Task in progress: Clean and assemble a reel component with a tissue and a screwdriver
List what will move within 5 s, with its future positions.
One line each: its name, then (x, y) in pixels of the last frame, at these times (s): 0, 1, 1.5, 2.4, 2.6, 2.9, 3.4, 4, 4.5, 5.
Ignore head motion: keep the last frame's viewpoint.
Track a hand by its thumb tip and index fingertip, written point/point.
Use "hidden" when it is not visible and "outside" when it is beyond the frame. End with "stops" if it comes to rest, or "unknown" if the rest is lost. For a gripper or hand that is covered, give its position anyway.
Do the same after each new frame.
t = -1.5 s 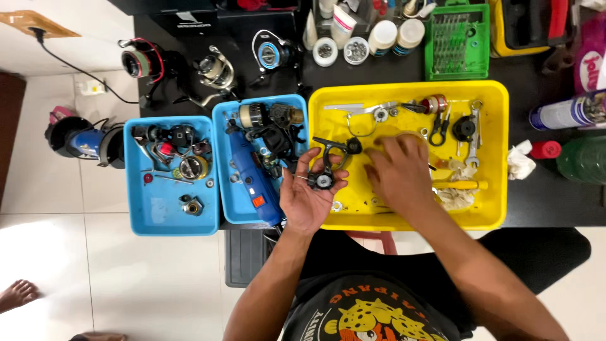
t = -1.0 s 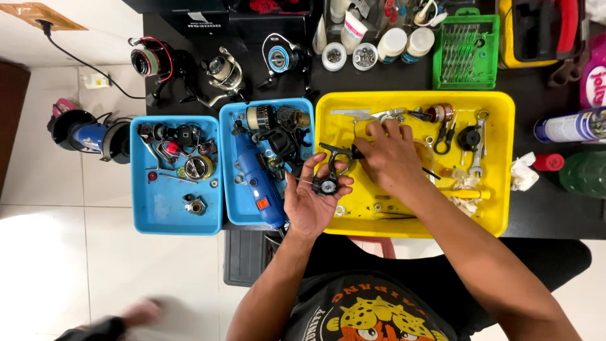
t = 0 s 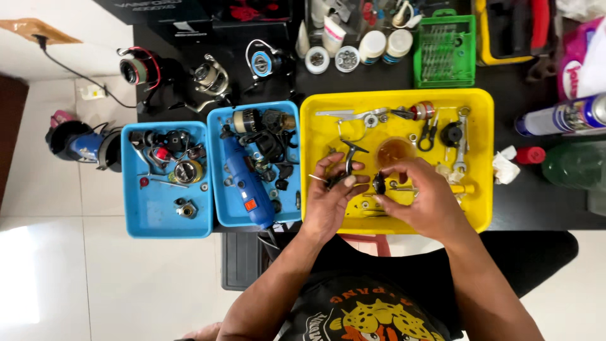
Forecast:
black spinning reel body: (342, 176) (387, 184) (388, 182) (388, 181) (388, 180) (390, 180) (384, 181) (388, 181) (391, 187) (394, 186)
black reel side cover: (380, 183) (396, 190) (398, 186) (403, 185) (404, 185) (406, 184) (406, 185) (407, 186) (409, 188) (410, 190)
left hand: (350, 180)/(341, 154) (382, 183)/(379, 149) (385, 180)/(380, 149) (393, 180)/(380, 158) (392, 181)/(381, 159) (393, 181)/(381, 159) (397, 182)/(376, 154) (396, 181)/(378, 158) (403, 190)/(382, 161) (396, 185)/(386, 164)
right hand: (382, 199)/(383, 169) (396, 202)/(402, 185) (410, 193)/(407, 186) (416, 186)/(404, 181) (418, 189)/(408, 184) (424, 196)/(421, 189) (414, 186)/(418, 182) (427, 188)/(427, 179) (420, 195)/(425, 193) (475, 189)/(473, 176)

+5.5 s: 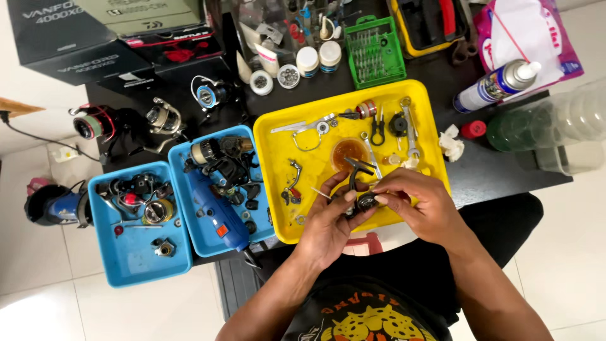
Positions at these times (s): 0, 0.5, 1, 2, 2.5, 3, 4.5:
black spinning reel body: (358, 199) (355, 191) (350, 187) (356, 187) (354, 192) (351, 194) (354, 209)
black reel side cover: (366, 202) (363, 194) (357, 189) (365, 188) (364, 191) (365, 192) (361, 214)
white tissue: (451, 143) (451, 143) (451, 143) (405, 215) (384, 216) (382, 215) (407, 224)
left hand: (353, 195)/(347, 173) (354, 197)/(347, 169) (346, 191)/(340, 163) (352, 195)/(343, 157) (352, 202)/(342, 158) (356, 210)/(338, 158) (343, 219)/(344, 162)
right hand: (379, 192)/(372, 187) (423, 168)/(417, 160) (398, 199)/(401, 192) (387, 213)/(390, 203) (375, 215)/(375, 205) (370, 210)/(368, 198) (399, 223)/(399, 214)

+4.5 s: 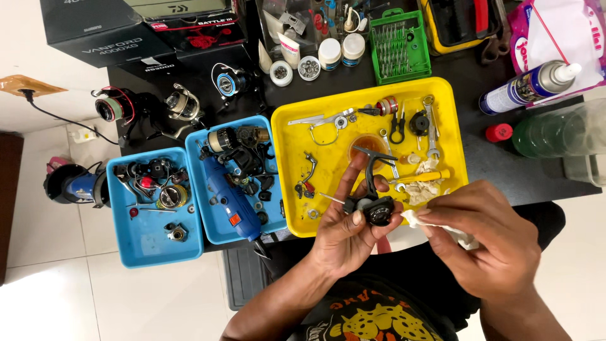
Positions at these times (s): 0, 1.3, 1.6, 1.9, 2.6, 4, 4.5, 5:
white tissue: (431, 224) (491, 151) (486, 166) (478, 170) stops
left hand: (362, 216)/(364, 158) (365, 208)/(356, 158) (365, 209)/(359, 160) (374, 212)/(366, 162) (376, 227)/(362, 164) (350, 209)/(369, 164) (375, 227)/(363, 167) (370, 226)/(354, 169)
right hand: (422, 223)/(423, 214) (499, 149)/(495, 141) (477, 157)/(481, 143) (391, 228)/(388, 211) (384, 227)/(377, 214) (369, 223)/(382, 204) (372, 220)/(381, 202) (393, 230)/(402, 216)

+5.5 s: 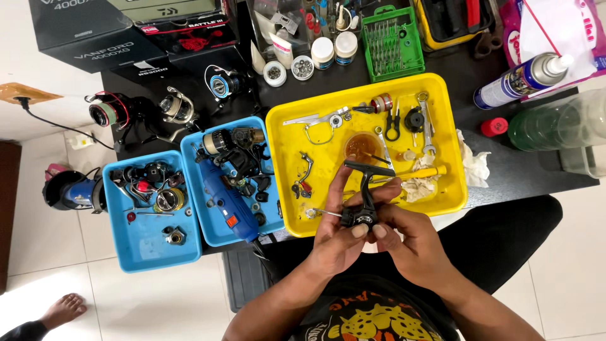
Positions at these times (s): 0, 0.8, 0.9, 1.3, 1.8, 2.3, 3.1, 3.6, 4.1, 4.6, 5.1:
black spinning reel body: (363, 214) (365, 205) (364, 205) (368, 207) (359, 206) (349, 195) (371, 195) (367, 196) stops
stained crumpled tissue: (419, 188) (419, 188) (419, 188) (419, 188) (419, 188) (418, 186) (441, 167) (438, 175) stops
left hand: (362, 229)/(351, 166) (356, 203)/(355, 158) (356, 203)/(353, 156) (360, 208)/(354, 158) (367, 221)/(369, 178) (350, 205)/(358, 171) (368, 199)/(383, 174) (360, 198)/(379, 174) (356, 195)/(377, 173) stops
right hand: (377, 226)/(377, 239) (374, 215)/(373, 232) (374, 217)/(370, 230) (376, 217)/(369, 229) (369, 216)/(360, 228) (428, 195)/(433, 179) (449, 160)/(454, 148) (425, 201)/(428, 193) (420, 184)/(419, 177) (416, 194)/(416, 189) (408, 197)/(415, 195)

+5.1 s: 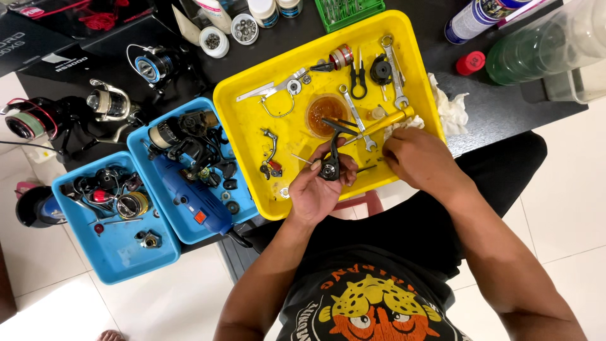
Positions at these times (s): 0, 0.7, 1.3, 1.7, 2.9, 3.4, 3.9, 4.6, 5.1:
black spinning reel body: (329, 167) (331, 167) (345, 173) (349, 181) (356, 185) stops
left hand: (317, 167)/(342, 139) (320, 170)/(343, 139) (350, 189)/(355, 143) (361, 191)/(360, 147) (363, 197)/(373, 153) (367, 199)/(370, 155) (368, 200)/(369, 154) stops
right hand: (382, 159)/(390, 156) (391, 160)/(395, 153) (366, 184)/(363, 176) (363, 190)/(361, 185) (368, 189)/(370, 181) (367, 194)/(371, 188) stops

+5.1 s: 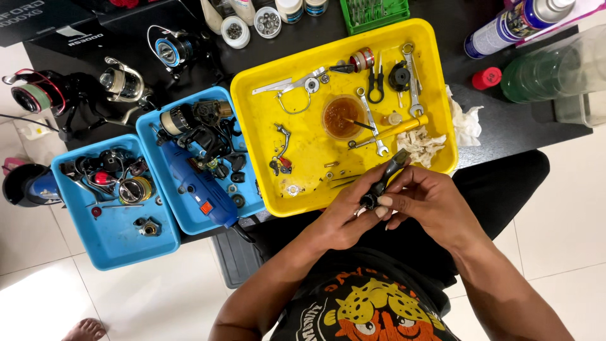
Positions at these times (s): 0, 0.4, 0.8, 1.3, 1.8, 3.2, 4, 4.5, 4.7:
black spinning reel body: (373, 194) (372, 190) (370, 190) (371, 189) (371, 188) (357, 177) (345, 169) (353, 172) (362, 177)
left hand: (382, 204)/(392, 155) (385, 208)/(393, 159) (383, 204)/(390, 154) (383, 204)/(393, 153) (369, 205)/(389, 156) (360, 195)/(368, 158) (343, 183)/(356, 146) (349, 188)/(366, 147) (360, 194)/(376, 152)
right hand: (381, 200)/(387, 195) (381, 198)/(388, 195) (379, 197)/(385, 194) (381, 198)/(383, 189) (394, 194)/(392, 187) (405, 176)/(401, 167) (391, 165)/(393, 161) (397, 166)/(399, 164) (395, 182)/(394, 177)

